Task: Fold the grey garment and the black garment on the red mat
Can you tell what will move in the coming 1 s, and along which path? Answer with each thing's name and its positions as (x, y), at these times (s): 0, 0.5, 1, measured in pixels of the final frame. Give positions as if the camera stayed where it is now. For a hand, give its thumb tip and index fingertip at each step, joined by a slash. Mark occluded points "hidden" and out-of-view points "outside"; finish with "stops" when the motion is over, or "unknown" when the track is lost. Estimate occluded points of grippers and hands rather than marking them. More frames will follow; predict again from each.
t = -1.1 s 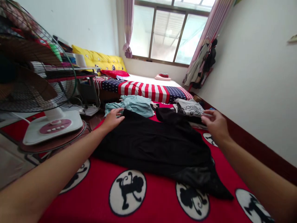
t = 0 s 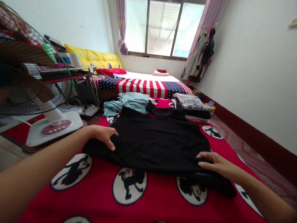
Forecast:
left hand: (113, 150)/(116, 145) (120, 138)/(125, 131) (140, 154)/(145, 142)
right hand: (197, 164)/(196, 164) (198, 168)/(198, 165) (160, 165)/(155, 151)

